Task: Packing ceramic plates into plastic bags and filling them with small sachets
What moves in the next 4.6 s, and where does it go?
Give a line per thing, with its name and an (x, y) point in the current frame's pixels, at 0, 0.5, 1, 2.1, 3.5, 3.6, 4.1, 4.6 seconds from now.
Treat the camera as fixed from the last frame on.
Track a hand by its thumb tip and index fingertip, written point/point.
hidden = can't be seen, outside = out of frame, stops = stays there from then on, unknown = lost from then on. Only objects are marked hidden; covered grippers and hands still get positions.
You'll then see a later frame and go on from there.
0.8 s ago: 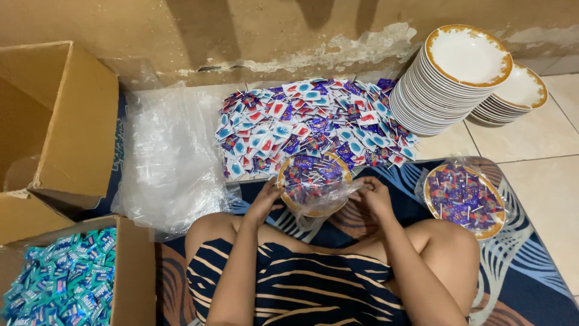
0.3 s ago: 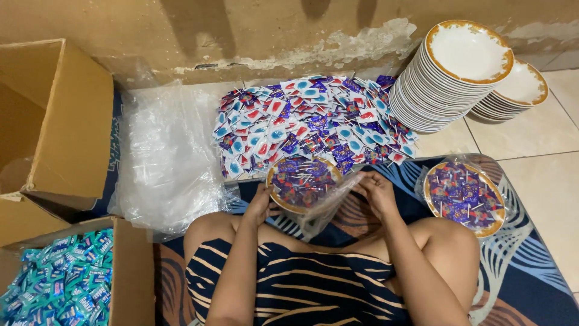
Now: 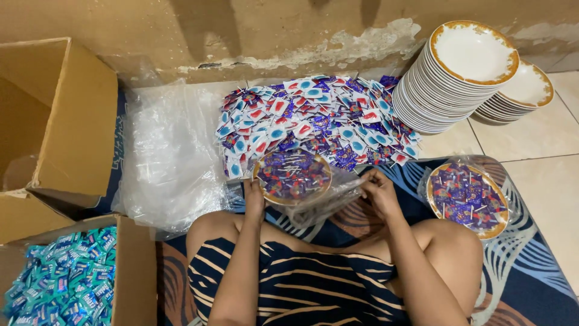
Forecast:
gold-rimmed plate filled with purple sachets: (292, 177) (272, 163) (272, 160) (262, 153) (274, 154) (279, 154) (323, 164) (393, 145)
clear plastic bag: (315, 190) (304, 179) (303, 174) (296, 161) (306, 177) (305, 178) (318, 170) (386, 145)
left hand: (256, 177)/(258, 179) (238, 179)/(240, 180) (238, 180)/(238, 181) (235, 180)/(233, 179) (240, 175)/(241, 177) (241, 174)/(242, 176) (273, 149)/(280, 150) (317, 168)/(330, 175)
right hand: (358, 183)/(361, 179) (359, 181)/(363, 176) (359, 175)/(365, 170) (290, 203)/(289, 199) (360, 146)/(358, 146) (357, 151)/(344, 160) (363, 141)/(346, 149) (444, 146)/(427, 143)

